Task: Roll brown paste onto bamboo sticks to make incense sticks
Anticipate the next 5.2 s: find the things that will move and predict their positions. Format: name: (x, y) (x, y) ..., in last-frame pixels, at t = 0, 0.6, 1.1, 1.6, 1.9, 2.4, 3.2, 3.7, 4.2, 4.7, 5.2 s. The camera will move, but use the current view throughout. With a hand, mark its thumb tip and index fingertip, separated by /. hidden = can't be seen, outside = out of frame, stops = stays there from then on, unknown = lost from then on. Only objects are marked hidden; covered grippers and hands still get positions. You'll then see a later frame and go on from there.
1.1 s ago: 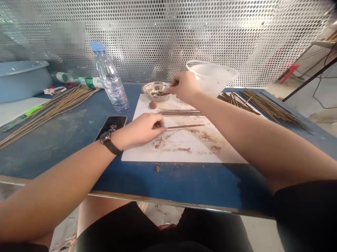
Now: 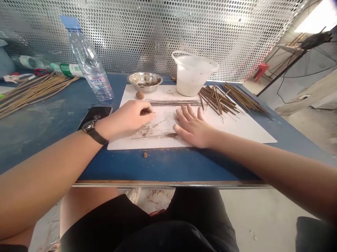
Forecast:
paste-coated bamboo incense stick: (167, 135) (167, 133) (173, 121) (167, 128) (166, 132) (164, 125) (160, 124) (164, 134) (159, 125) (161, 131) (159, 129)
left hand: (154, 116)/(150, 119) (153, 112)/(148, 116) (153, 113)/(148, 116) (151, 112)/(146, 114) (150, 110)/(144, 112) (150, 109)/(143, 112) (145, 102)/(141, 107) (148, 104)/(140, 110) (145, 97)/(140, 106) (150, 98)/(139, 108) (147, 89)/(143, 104)
right hand: (170, 126)/(176, 111) (168, 123)/(172, 107) (164, 99)/(165, 92) (157, 120)/(165, 107) (158, 125)/(165, 111) (151, 117)/(159, 104) (145, 114)/(158, 102) (145, 135)/(160, 116) (140, 118)/(153, 105) (140, 132)/(154, 114) (133, 125)/(149, 109)

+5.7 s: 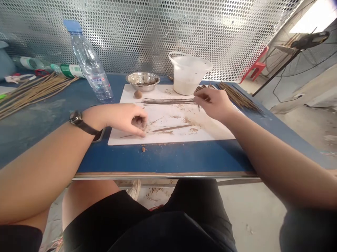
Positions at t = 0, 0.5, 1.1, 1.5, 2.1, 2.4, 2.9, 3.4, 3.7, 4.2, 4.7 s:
paste-coated bamboo incense stick: (162, 130) (170, 127) (172, 125) (170, 136) (171, 125) (172, 134) (168, 120) (169, 124) (169, 121) (163, 121) (165, 127)
left hand: (146, 135)/(140, 130) (150, 130)/(148, 131) (153, 114)/(150, 114) (149, 111)/(147, 110) (148, 113)/(146, 112) (149, 114)/(146, 113) (149, 115)/(147, 115) (151, 118)/(147, 119) (154, 117)/(151, 115) (211, 130)/(194, 110) (213, 143)/(191, 121)
right hand: (192, 99)/(191, 100) (191, 103)/(192, 108) (175, 119)/(178, 109) (181, 153)/(182, 125) (167, 123)/(174, 110) (170, 148)/(176, 124) (155, 114)/(166, 102) (152, 119)/(161, 108) (189, 97)/(190, 108) (202, 96)/(212, 106) (199, 98)/(206, 107)

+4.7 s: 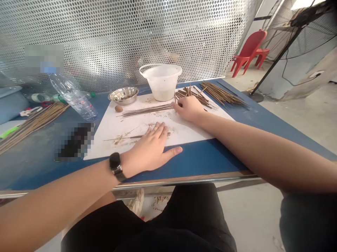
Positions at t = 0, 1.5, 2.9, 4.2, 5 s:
paste-coated bamboo incense stick: (139, 137) (141, 137) (137, 134) (134, 130) hidden
left hand: (182, 148)/(168, 127) (181, 158)/(162, 133) (169, 150)/(155, 127) (166, 140)/(151, 121) unknown
right hand: (173, 103)/(181, 111) (171, 107)/(179, 112) (170, 109)/(177, 114) stops

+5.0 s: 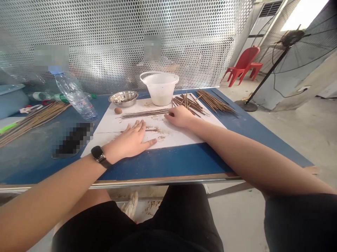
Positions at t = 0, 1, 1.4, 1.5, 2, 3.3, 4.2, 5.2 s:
paste-coated bamboo incense stick: hidden (127, 134) (126, 136) (127, 133) (125, 135) (139, 137) (136, 135) (134, 128)

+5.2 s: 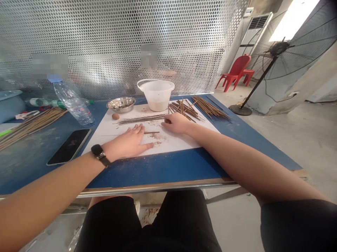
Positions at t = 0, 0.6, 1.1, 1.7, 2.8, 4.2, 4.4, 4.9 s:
paste-coated bamboo incense stick: (132, 134) (131, 141) (130, 138) (130, 133) (143, 140) (141, 142) (139, 137) (138, 144)
left hand: (154, 145)/(143, 127) (150, 161)/(140, 138) (148, 155)/(140, 134) (147, 138)/(139, 125) (115, 140)/(112, 145) (164, 167)/(151, 141) (163, 148)/(149, 130) (160, 170)/(147, 144)

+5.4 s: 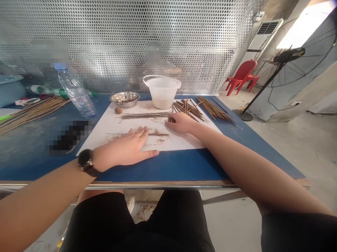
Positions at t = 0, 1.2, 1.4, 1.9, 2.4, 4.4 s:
paste-coated bamboo incense stick: (140, 134) (156, 134) (156, 137) (155, 133) (154, 140) (149, 141)
left hand: (157, 149)/(147, 128) (130, 127)/(126, 131) (131, 127)/(126, 132) (132, 129)/(129, 133) (132, 129)/(128, 132) unknown
right hand: (167, 123)/(172, 125) (151, 138)/(161, 127) (152, 150)/(161, 131) (149, 138)/(161, 124) (152, 163)/(157, 136) (137, 167)/(149, 140)

